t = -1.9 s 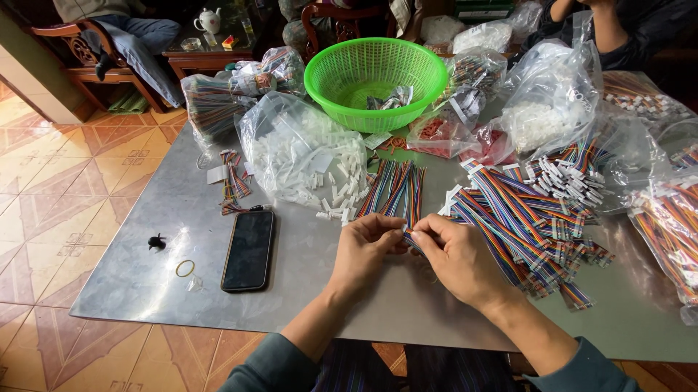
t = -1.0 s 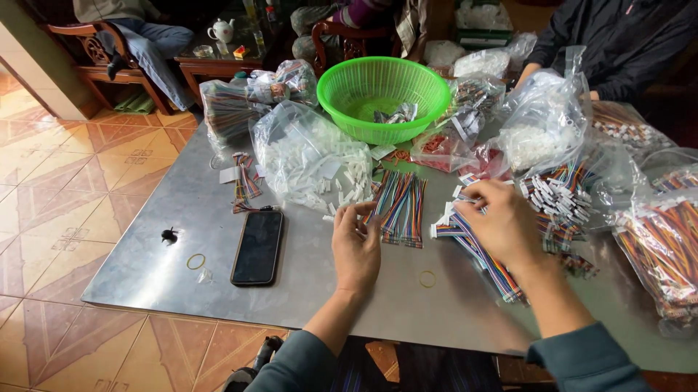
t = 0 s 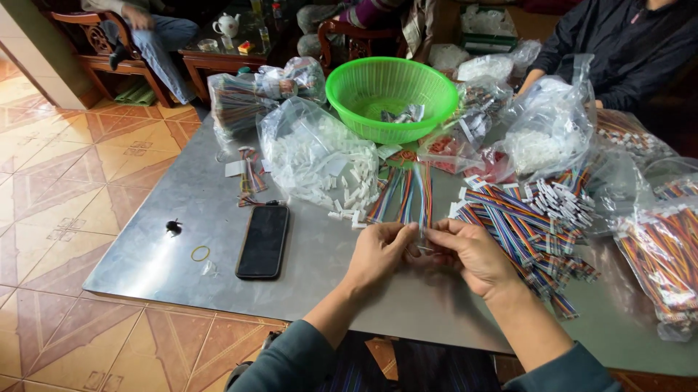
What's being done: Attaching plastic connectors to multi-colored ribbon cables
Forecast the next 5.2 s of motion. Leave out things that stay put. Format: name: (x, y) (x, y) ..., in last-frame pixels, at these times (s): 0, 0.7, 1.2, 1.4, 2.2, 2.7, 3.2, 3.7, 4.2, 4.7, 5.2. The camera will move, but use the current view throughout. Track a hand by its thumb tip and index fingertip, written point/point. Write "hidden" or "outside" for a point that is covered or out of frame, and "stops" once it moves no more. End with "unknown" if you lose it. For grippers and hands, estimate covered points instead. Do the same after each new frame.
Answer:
multi-colored ribbon cable: (423, 209) (435, 213) (438, 219) (438, 223) (447, 265) (433, 289) (441, 293) (451, 278) (456, 275) (455, 273) (455, 269)
left hand: (417, 224)/(419, 248) (419, 241)/(419, 246) (425, 255)/(422, 259) (426, 260)/(422, 264) (430, 294)/(424, 300) (421, 238)/(417, 241) (427, 240)/(420, 243) (414, 237)/(402, 229) (366, 229)/(363, 227) (409, 241)/(405, 230) (403, 223)/(407, 219)
right hand: (425, 232)/(424, 232) (422, 233)/(425, 241) (417, 240)/(422, 241) (417, 237)/(423, 241) (438, 226)/(439, 228) (414, 246)/(418, 252) (412, 251)/(416, 257) (418, 239)/(419, 242) (421, 240)/(423, 243) (420, 236)/(422, 238) (423, 240)/(426, 245)

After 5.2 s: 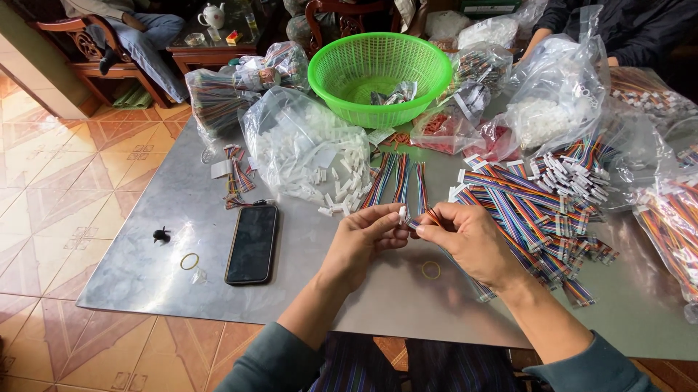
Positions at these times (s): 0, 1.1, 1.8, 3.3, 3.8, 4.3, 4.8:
multi-colored ribbon cable: (456, 261) (460, 271) (455, 263) (444, 263) (445, 262) (457, 240) (412, 203)
small white plastic connector: (402, 215) (408, 221) (405, 225) (406, 224) (407, 220) (460, 178) (394, 148)
left hand: (398, 215)/(403, 210) (402, 223)/(407, 213) (400, 233)/(406, 217) (400, 220)/(405, 228) (403, 217)/(406, 234) (470, 295)/(449, 284) (418, 246)/(421, 252)
right hand: (420, 232)/(423, 237) (410, 236)/(414, 248) (421, 230)/(419, 244) (411, 232)/(407, 244) (403, 229)/(400, 242) (457, 196)/(447, 201) (409, 235)/(411, 238)

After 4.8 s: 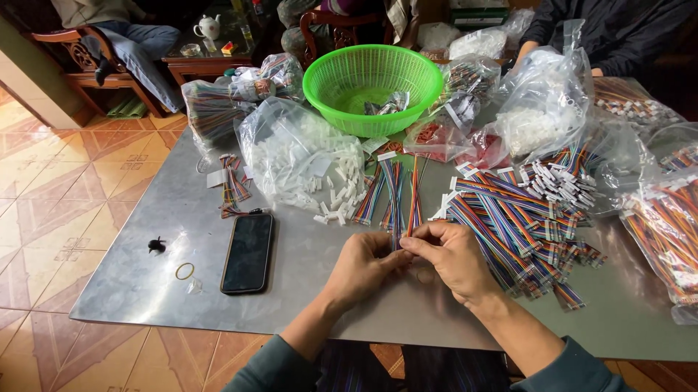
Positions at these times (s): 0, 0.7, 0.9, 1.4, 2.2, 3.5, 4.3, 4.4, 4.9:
multi-colored ribbon cable: (404, 210) (434, 271) (428, 286) (423, 285) (437, 281) (441, 281) (442, 290) (439, 290) (438, 284)
small white plastic connector: (386, 157) (395, 226) (390, 226) (391, 230) (393, 235) (395, 230) (401, 233) (400, 233) (396, 231)
left hand: (411, 252)/(414, 258) (432, 271)/(406, 267) (409, 236)/(393, 218) (403, 229)/(398, 234) (399, 242)/(399, 232) (389, 228)/(394, 224) (401, 242)/(400, 228) (401, 242)/(401, 227) (394, 240)/(395, 225)
right hand: (401, 241)/(403, 244) (423, 219)/(427, 227) (401, 243)/(407, 250) (399, 240)/(396, 246) (405, 234)/(404, 237) (409, 235)/(408, 240) (416, 237)/(416, 245) (414, 237)/(413, 247) (411, 237)/(406, 246)

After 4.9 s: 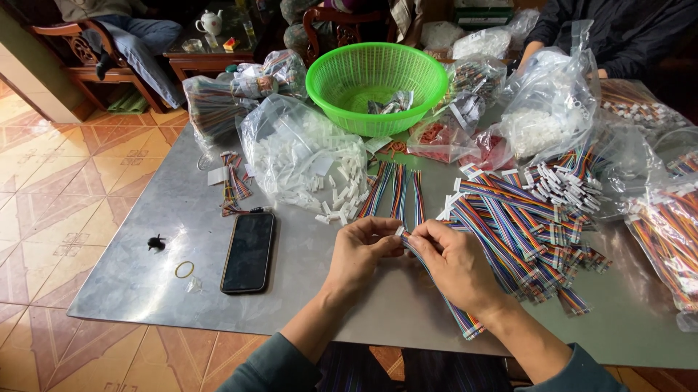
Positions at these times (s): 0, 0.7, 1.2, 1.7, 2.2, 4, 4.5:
multi-colored ribbon cable: (443, 286) (441, 279) (440, 274) (439, 274) (442, 279) (518, 282) (518, 282)
small white plastic connector: (400, 232) (401, 233) (405, 236) (403, 233) (405, 235) (447, 228) (447, 228)
left hand: (399, 240)/(399, 226) (403, 242)/(401, 230) (406, 244)/(403, 232) (403, 242)/(402, 231) (408, 245)/(407, 233) (439, 248)/(405, 232) (417, 240)/(397, 228)

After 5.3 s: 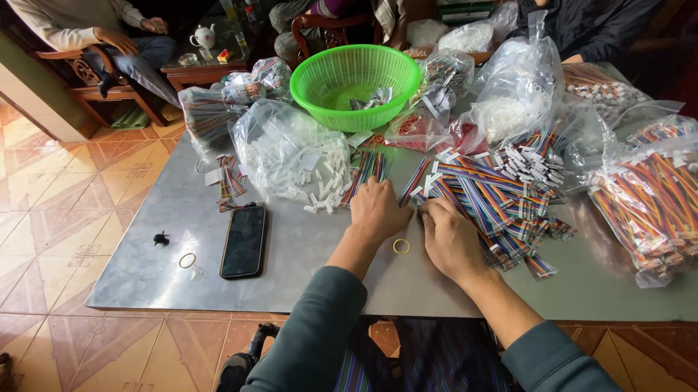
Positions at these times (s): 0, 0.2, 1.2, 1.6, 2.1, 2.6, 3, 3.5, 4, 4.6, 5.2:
multi-colored ribbon cable: (413, 183) (418, 185) (374, 194) (380, 201) (393, 204) (399, 203) (413, 233) (417, 254) (404, 279) (417, 271) (424, 259)
left hand: (405, 207)/(387, 199) (402, 205)/(388, 199) (371, 228)/(377, 234) (379, 235)/(382, 238) (387, 240)/(389, 244) (388, 245)/(388, 252) (407, 268)/(401, 275) (406, 261)/(399, 273) (384, 233)/(380, 236) (377, 225)/(373, 235) (308, 217)/(303, 206)
right hand: (424, 215)/(418, 212) (424, 215)/(420, 211) (375, 214)/(375, 217) (379, 228)/(381, 232) (376, 229)/(378, 232) (379, 233)/(380, 236) (400, 214)/(402, 215) (395, 221)/(398, 225) (373, 244)/(376, 249) (380, 237)/(378, 241) (384, 227)/(387, 230)

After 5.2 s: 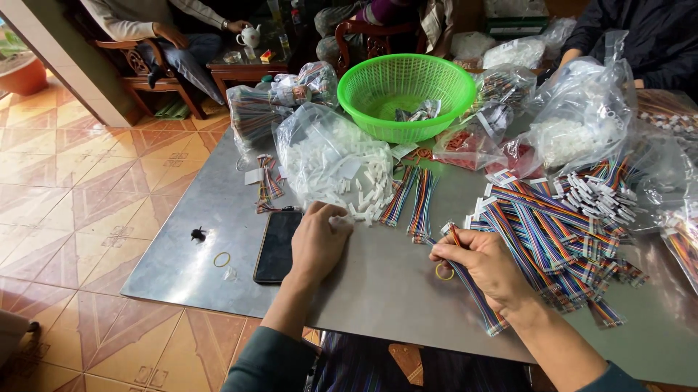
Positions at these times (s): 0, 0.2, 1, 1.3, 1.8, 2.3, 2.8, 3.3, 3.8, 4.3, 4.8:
small white plastic connector: hidden (335, 224) (422, 239) (415, 233) (421, 233) (424, 236) stops
left hand: (351, 227)/(347, 214) (354, 227)/(348, 221) (424, 243)/(425, 238) (424, 237)/(420, 233) (417, 229)/(424, 223) (420, 231)/(427, 225) (422, 245)/(428, 228) (423, 247)/(427, 229) (422, 245)/(426, 229) stops
right hand: (434, 247)/(435, 250) (432, 248)/(434, 252) (439, 243)/(440, 250) (437, 243)/(437, 249) (435, 248)/(437, 254) (433, 250)/(437, 258) (438, 253)/(442, 265) (442, 249)/(444, 262) (441, 245)/(438, 257) (433, 250)/(435, 260) (435, 245)/(431, 255)

